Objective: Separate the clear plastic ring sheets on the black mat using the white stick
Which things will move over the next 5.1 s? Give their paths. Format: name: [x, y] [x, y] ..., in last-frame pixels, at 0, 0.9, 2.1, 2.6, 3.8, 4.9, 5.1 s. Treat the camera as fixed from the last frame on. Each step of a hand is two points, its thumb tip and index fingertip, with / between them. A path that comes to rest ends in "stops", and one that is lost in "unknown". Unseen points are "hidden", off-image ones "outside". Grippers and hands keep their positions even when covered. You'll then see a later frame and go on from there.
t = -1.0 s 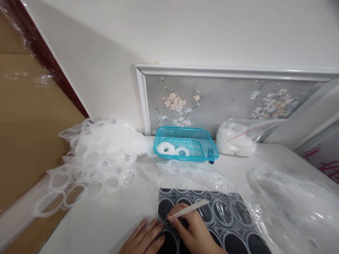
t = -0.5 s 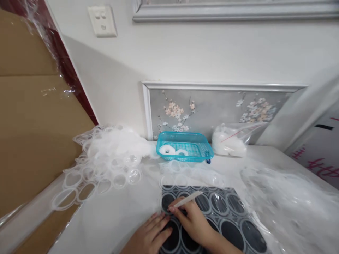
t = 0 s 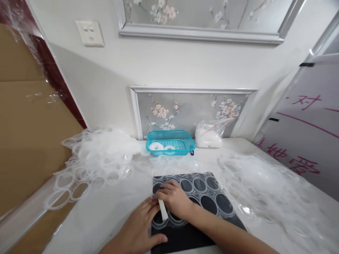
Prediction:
white stick: [163, 208] [204, 188] [189, 187] [189, 187] [189, 183] [200, 186] [203, 183]
left hand: [165, 244]/[163, 205] [176, 224]/[176, 204] [178, 229]/[177, 205] [179, 228]/[177, 204] [180, 229]/[177, 204] [189, 227]/[184, 198] [200, 225]/[191, 194]
right hand: [160, 193]/[158, 193] [186, 180]/[181, 178] [176, 190]/[172, 194] [177, 190]/[173, 194] [176, 190]/[175, 196] [187, 186]/[183, 188] [190, 185]/[185, 187]

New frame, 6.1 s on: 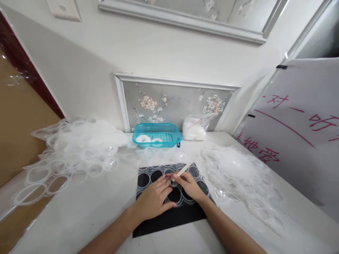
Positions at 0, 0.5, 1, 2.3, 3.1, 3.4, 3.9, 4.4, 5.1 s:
white stick: [182, 171] [188, 169] [191, 170] [185, 170] [188, 155] [219, 148] [205, 163] [215, 167] [225, 176]
thin translucent plastic ring: [169, 176] [169, 176] [169, 176] [169, 176] [169, 176] [169, 176] [183, 171] [188, 171] [191, 172]
left hand: [177, 205]/[174, 189] [172, 193]/[173, 178] [178, 203]/[175, 188] [179, 205]/[174, 187] [180, 218]/[174, 188] [180, 211]/[173, 189] [182, 178]/[181, 178] [190, 176]/[188, 176] [191, 175]/[189, 181]
right hand: [174, 175]/[171, 180] [181, 172]/[175, 178] [178, 169]/[174, 169] [173, 175]/[170, 178] [180, 155]/[176, 156] [203, 145]/[199, 148] [194, 162]/[190, 165] [202, 167]/[196, 170] [201, 175]/[197, 172]

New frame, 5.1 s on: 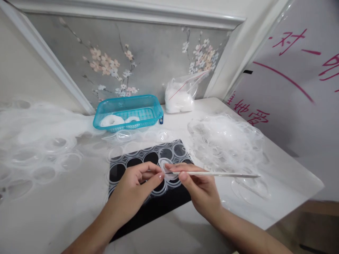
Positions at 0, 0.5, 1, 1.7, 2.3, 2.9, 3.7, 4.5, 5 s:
white stick: [213, 174] [209, 171] [210, 172] [220, 193] [206, 220] [305, 147] [179, 152] [180, 154] [215, 132]
thin translucent plastic ring: [166, 169] [164, 172] [163, 173] [163, 172] [160, 174] [159, 181] [146, 177] [156, 169] [156, 169]
clear plastic disc: [166, 154] [166, 154] [166, 154] [166, 154] [166, 154] [166, 154] [166, 154] [166, 154] [192, 129]
left hand: [166, 172]/[166, 178] [165, 172]/[167, 175] [166, 174]/[168, 174] [165, 175]/[168, 177] [163, 177]/[167, 177] [160, 180]/[161, 187] [143, 171]/[147, 174] [176, 193]/[172, 170] [181, 198]/[173, 171]
right hand: [179, 174]/[172, 172] [178, 173]/[168, 174] [177, 174]/[167, 176] [177, 182]/[167, 177] [172, 185]/[158, 178] [267, 127]/[257, 122] [175, 155]/[171, 158] [170, 157]/[167, 161] [193, 130]/[188, 130]

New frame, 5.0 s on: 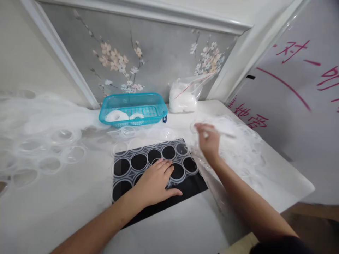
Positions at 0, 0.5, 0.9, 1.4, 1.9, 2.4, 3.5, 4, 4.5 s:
white stick: [218, 133] [195, 148] [194, 148] [193, 160] [229, 128] [214, 167] [201, 180] [197, 180] [194, 187]
clear plastic disc: [182, 149] [182, 149] [179, 148] [180, 147] [208, 130] hidden hidden hidden hidden
left hand: [183, 193]/[175, 167] [189, 181]/[183, 161] [189, 181]/[183, 160] [187, 181]/[184, 161] [188, 211]/[186, 181] [200, 211]/[189, 179] [182, 236]/[174, 195] [183, 231]/[175, 193] [182, 231]/[175, 193]
right hand: [198, 130]/[192, 130] [184, 148]/[181, 151] [184, 149]/[181, 152] [183, 157]/[178, 158] [214, 130]/[212, 132] [196, 168]/[192, 171] [179, 183]/[175, 184] [179, 179]/[175, 180] [178, 183]/[173, 183]

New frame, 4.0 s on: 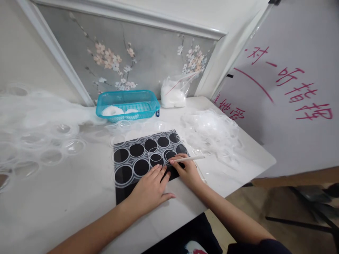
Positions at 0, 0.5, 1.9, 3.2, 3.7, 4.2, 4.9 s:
white stick: [186, 159] [184, 165] [174, 166] [156, 163] [148, 193] [143, 155] [136, 164]
left hand: [177, 197]/[169, 173] [176, 199]/[169, 173] [164, 209]/[160, 180] [155, 217]/[145, 186] [156, 217]/[144, 186] [154, 221]/[145, 188] [151, 224]/[145, 191]
right hand: [172, 160]/[168, 161] [171, 164]/[167, 164] [157, 169]/[154, 170] [138, 174]/[137, 177] [140, 178]/[135, 177] [125, 167]/[124, 169] [121, 184]/[121, 186]

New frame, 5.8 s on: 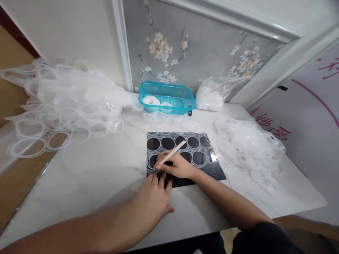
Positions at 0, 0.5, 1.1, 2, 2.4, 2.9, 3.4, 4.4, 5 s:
white stick: [172, 153] [173, 158] [203, 111] [246, 132] [184, 132] [166, 140] [166, 137] [173, 117] [210, 128]
left hand: [170, 208]/[168, 179] [170, 208]/[168, 179] [173, 208]/[168, 185] [157, 166]/[153, 152] [160, 176]/[153, 155] [159, 176]/[152, 156] [159, 175]/[153, 155] [161, 176]/[155, 155] [168, 156]/[168, 156]
right hand: [156, 167]/[155, 169] [157, 168]/[155, 170] [185, 110]/[180, 114] [222, 129]/[216, 132] [171, 136]/[167, 138] [155, 146]/[152, 148] [153, 145]/[152, 149] [166, 114]/[160, 116] [195, 132]/[191, 139]

